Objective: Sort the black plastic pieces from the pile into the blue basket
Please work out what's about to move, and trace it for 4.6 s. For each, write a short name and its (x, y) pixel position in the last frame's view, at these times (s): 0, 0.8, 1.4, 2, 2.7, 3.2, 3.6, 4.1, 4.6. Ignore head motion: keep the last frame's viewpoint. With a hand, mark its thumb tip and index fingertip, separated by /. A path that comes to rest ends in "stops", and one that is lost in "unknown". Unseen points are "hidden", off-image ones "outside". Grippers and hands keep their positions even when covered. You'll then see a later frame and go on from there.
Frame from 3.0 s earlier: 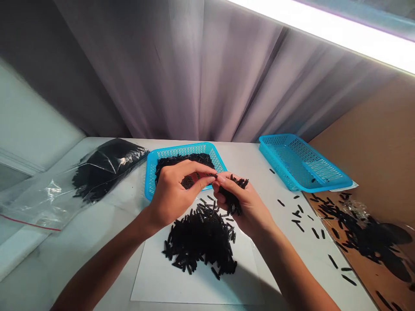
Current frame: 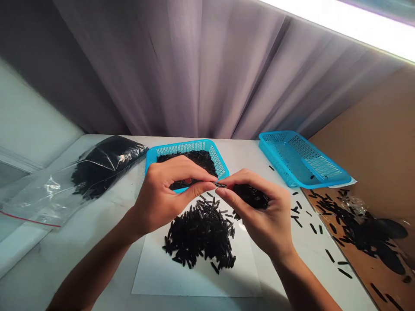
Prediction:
handful of black plastic pieces: (250, 196) (252, 196) (234, 195) (249, 193) (256, 196) (252, 195) (238, 192) (229, 197) (240, 190)
left hand: (214, 183)/(215, 183) (211, 182)/(214, 182) (225, 193)/(228, 183) (214, 180)/(210, 178) (214, 180)/(214, 180) (210, 180)/(209, 191) (196, 158)/(190, 132) (218, 185)/(222, 188) (211, 177)/(212, 176)
right hand: (215, 187)/(218, 188) (220, 186)/(221, 185) (213, 196)/(209, 197) (218, 184)/(217, 184) (223, 183)/(222, 186) (225, 179)/(225, 191) (230, 162)/(214, 168) (221, 168)/(204, 178) (218, 176)/(216, 179)

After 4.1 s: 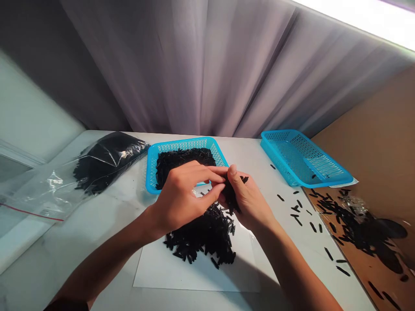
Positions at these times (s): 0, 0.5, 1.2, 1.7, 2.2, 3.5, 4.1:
handful of black plastic pieces: (232, 194) (244, 187) (232, 195) (231, 198) (242, 187) (250, 189) (230, 196)
left hand: (221, 182)/(225, 185) (214, 173)/(215, 172) (224, 188)/(228, 177) (221, 185)/(227, 185) (217, 177)/(220, 180) (218, 173)/(215, 175) (224, 195)/(224, 196)
right hand: (225, 165)/(206, 175) (221, 172)/(219, 176) (221, 170)/(217, 192) (220, 169)/(218, 195) (218, 173)/(215, 178) (225, 172)/(226, 183) (207, 203)/(211, 209)

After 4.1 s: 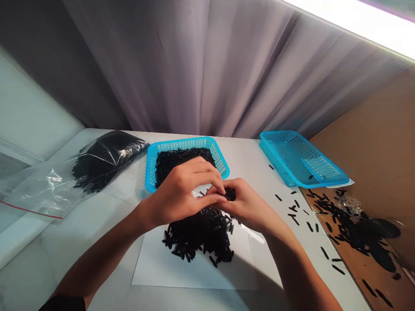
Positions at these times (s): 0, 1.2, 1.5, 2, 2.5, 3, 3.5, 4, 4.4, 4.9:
handful of black plastic pieces: (229, 194) (233, 188) (227, 195) (243, 187) (250, 187) (251, 187) (247, 185) (237, 192) (244, 188) (248, 187)
small black plastic piece: hidden hidden hidden hidden hidden hidden hidden (218, 182) (218, 176) (221, 173)
left hand: (224, 194)/(224, 194) (220, 176)/(221, 166) (226, 189)/(228, 183) (212, 170)/(215, 169) (218, 176)/(216, 169) (218, 177)/(217, 171) (197, 155)/(196, 138) (216, 181)/(222, 181) (218, 177)/(216, 175) (218, 176)/(216, 174)
right hand: (206, 201)/(210, 208) (230, 157)/(215, 175) (228, 163)/(213, 198) (222, 170)/(219, 176) (224, 176)/(223, 174) (225, 178)/(225, 174) (222, 176)/(217, 166) (210, 190)/(207, 182) (219, 176)/(215, 177) (226, 171)/(222, 172)

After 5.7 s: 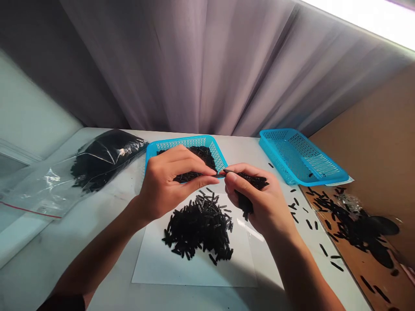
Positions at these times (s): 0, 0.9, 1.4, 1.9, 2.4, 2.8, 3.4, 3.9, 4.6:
handful of black plastic pieces: (249, 188) (246, 190) (252, 191) (252, 193) (233, 197) (231, 198) (232, 194) (237, 189) (237, 189)
left hand: (220, 180)/(216, 175) (219, 177)/(220, 176) (222, 178)/(219, 178) (224, 181)/(220, 185) (223, 187)/(227, 175) (224, 191)/(229, 182) (217, 178)/(217, 181) (216, 174)/(215, 176) (215, 172)/(211, 169)
right hand: (226, 173)/(222, 175) (219, 177)/(215, 177) (225, 178)/(222, 181) (226, 178)/(224, 187) (225, 170)/(220, 198) (229, 170)/(220, 200) (218, 168)/(215, 185) (216, 173)/(216, 178) (215, 171)/(217, 184)

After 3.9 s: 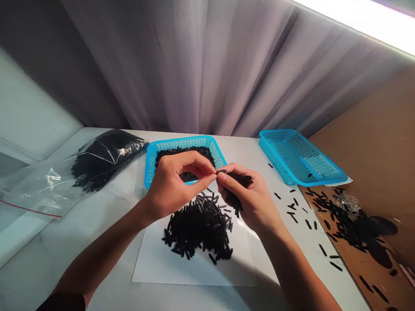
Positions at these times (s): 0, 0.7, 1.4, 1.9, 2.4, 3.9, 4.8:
handful of black plastic pieces: (237, 188) (237, 188) (246, 185) (253, 186) (252, 188) (249, 186) (248, 202)
small black plastic piece: (219, 172) (219, 168) (222, 168) (221, 169) (223, 174) (222, 171) (226, 180)
left hand: (217, 174)/(215, 175) (216, 172)/(211, 168) (213, 172)/(222, 178) (211, 172)/(216, 170) (215, 176)/(217, 174) (215, 171)/(217, 171) (224, 183)/(222, 181)
right hand: (216, 173)/(216, 178) (215, 171)/(217, 184) (228, 164)/(228, 181) (235, 164)/(233, 178) (230, 168)/(229, 182) (227, 168)/(226, 180) (230, 172)/(233, 195)

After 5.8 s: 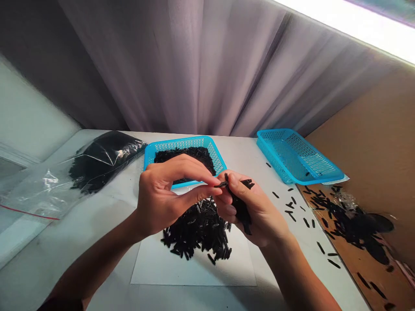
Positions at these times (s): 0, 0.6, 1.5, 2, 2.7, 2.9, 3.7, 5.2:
handful of black plastic pieces: (241, 206) (239, 202) (285, 177) (253, 187) (256, 192) (253, 192) (249, 192) (243, 189)
left hand: (221, 188)/(220, 186) (220, 183)/(216, 181) (221, 177)/(225, 166) (216, 179)/(220, 180) (212, 178)/(215, 187) (211, 177)/(212, 188) (200, 158)/(203, 161) (211, 177)/(213, 166)
right hand: (226, 172)/(229, 197) (221, 176)/(226, 199) (281, 151)/(269, 167) (226, 175)/(221, 180) (230, 175)/(228, 186) (228, 174)/(226, 187) (227, 168)/(220, 175) (219, 173)/(216, 176)

